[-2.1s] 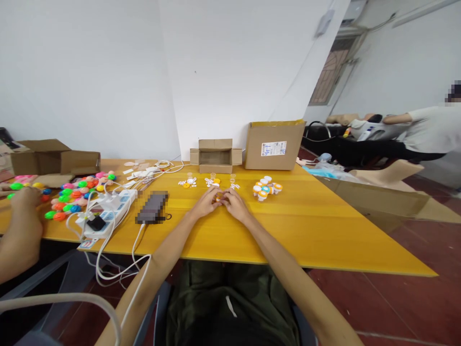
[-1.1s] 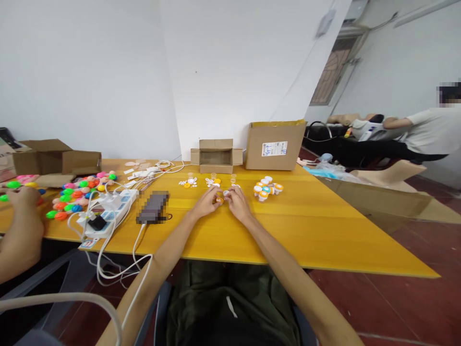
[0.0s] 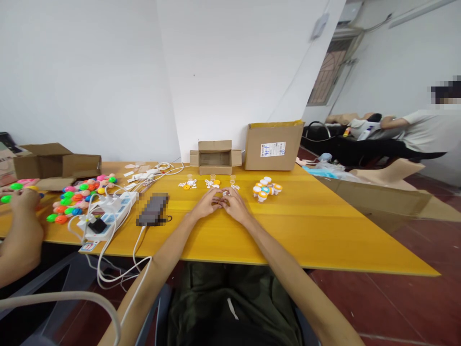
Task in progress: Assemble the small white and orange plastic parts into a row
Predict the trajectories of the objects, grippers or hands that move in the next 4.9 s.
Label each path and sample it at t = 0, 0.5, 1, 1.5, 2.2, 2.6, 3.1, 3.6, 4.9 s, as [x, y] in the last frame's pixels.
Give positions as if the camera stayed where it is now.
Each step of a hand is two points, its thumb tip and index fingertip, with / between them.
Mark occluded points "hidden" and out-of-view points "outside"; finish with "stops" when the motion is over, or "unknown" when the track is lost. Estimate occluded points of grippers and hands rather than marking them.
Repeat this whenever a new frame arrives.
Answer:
left hand: [221, 207]/[224, 194] [220, 207]/[226, 196] [222, 206]/[226, 196] [220, 206]/[226, 197] [222, 205]/[225, 198] [217, 203]/[221, 201] [218, 204]/[220, 202] [218, 203]/[221, 199] [218, 199]/[219, 203]

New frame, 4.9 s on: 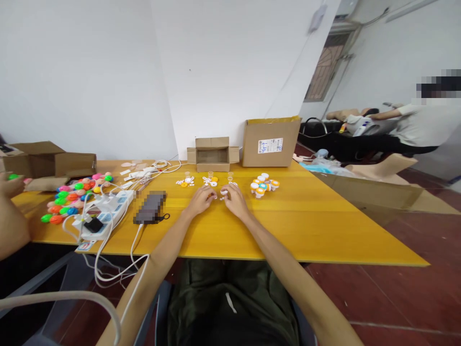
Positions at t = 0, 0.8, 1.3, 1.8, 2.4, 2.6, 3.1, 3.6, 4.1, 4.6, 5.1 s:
right hand: [225, 197]/[217, 194] [217, 199]/[216, 198] [223, 194]/[222, 193] [217, 200]/[217, 201] [216, 202]/[214, 201] [222, 196]/[217, 197] [226, 197]/[221, 195] [228, 195]/[223, 193] [222, 198]/[219, 199] stops

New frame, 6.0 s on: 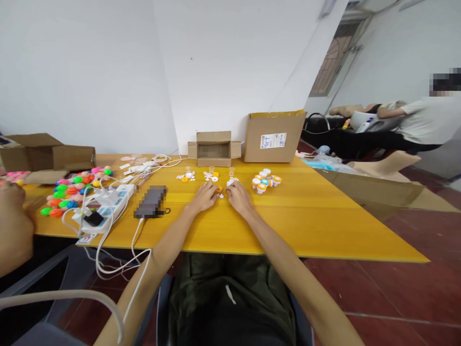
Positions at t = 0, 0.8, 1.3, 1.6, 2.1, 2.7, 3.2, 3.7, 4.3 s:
orange plastic disc: [219, 189] [221, 188] [222, 187] [222, 187] [225, 188] [226, 187] [226, 187] [229, 188] [233, 180]
left hand: [216, 196]/[220, 192] [217, 195]/[221, 191] [217, 196]/[221, 191] [217, 195]/[223, 190] [217, 195]/[225, 190] [218, 195]/[220, 195] [219, 199]/[224, 198] [221, 199]/[226, 196] [227, 198]/[229, 192]
right hand: [229, 192]/[222, 192] [233, 192]/[224, 190] [233, 193]/[225, 190] [232, 193]/[224, 190] [231, 193]/[221, 188] [231, 193]/[223, 192] [232, 193]/[224, 191] [232, 191]/[225, 188] [234, 183]/[233, 177]

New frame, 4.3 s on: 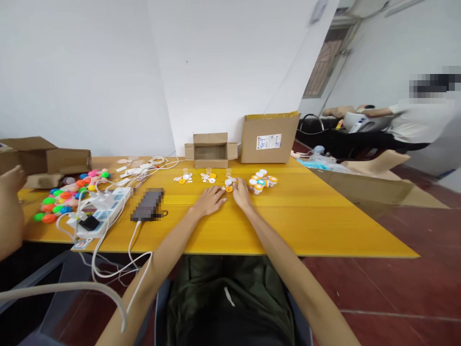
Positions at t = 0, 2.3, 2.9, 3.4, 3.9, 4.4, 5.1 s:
left hand: [225, 200]/[227, 193] [237, 186]/[232, 176] [237, 182]/[234, 173] [236, 182]/[236, 174] [233, 196]/[233, 180] [232, 204]/[233, 191] [223, 198]/[228, 195]
right hand: [231, 184]/[230, 179] [235, 165]/[229, 173] [241, 169]/[238, 170] [243, 175]/[248, 171] [237, 185]/[236, 176] [234, 191]/[228, 186] [253, 186]/[252, 182]

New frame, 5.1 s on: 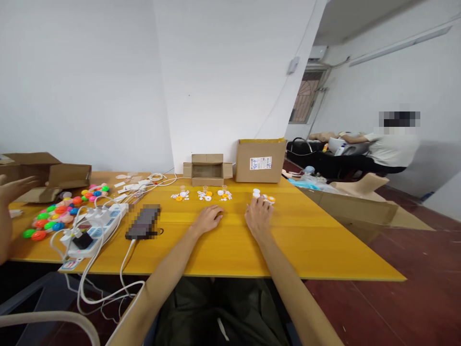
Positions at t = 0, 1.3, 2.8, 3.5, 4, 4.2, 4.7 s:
left hand: [220, 216]/[225, 214] [217, 207]/[215, 214] [210, 204]/[210, 213] stops
right hand: [248, 205]/[247, 201] [212, 215]/[215, 208] [207, 215]/[208, 214] stops

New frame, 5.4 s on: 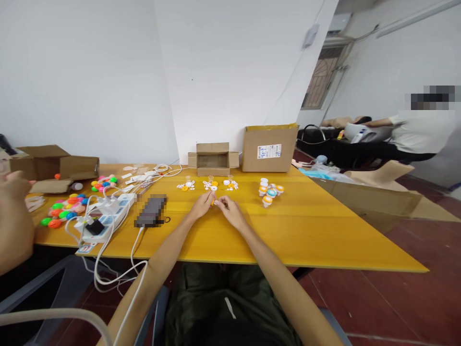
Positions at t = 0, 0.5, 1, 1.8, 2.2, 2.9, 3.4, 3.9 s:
white and orange toy body: [215, 201] [215, 200] [215, 200] [216, 198] [216, 194] [213, 195] [201, 188] [197, 187]
clear plastic cap: [220, 203] [220, 202] [220, 202] [222, 202] [227, 200] [225, 199] [219, 197] [205, 199]
left hand: [216, 192]/[214, 202] [216, 192]/[214, 201] [216, 193]/[214, 201] [214, 191]/[214, 199] [220, 196]/[216, 197] [219, 198]/[213, 194] [205, 189]/[205, 187] [201, 187]/[201, 186]
right hand: [214, 203]/[216, 204] [214, 202]/[216, 204] [214, 203]/[215, 204] [219, 206]/[216, 201] [223, 205]/[223, 198] [223, 205]/[223, 196] [216, 199]/[216, 194] [202, 202]/[201, 201]

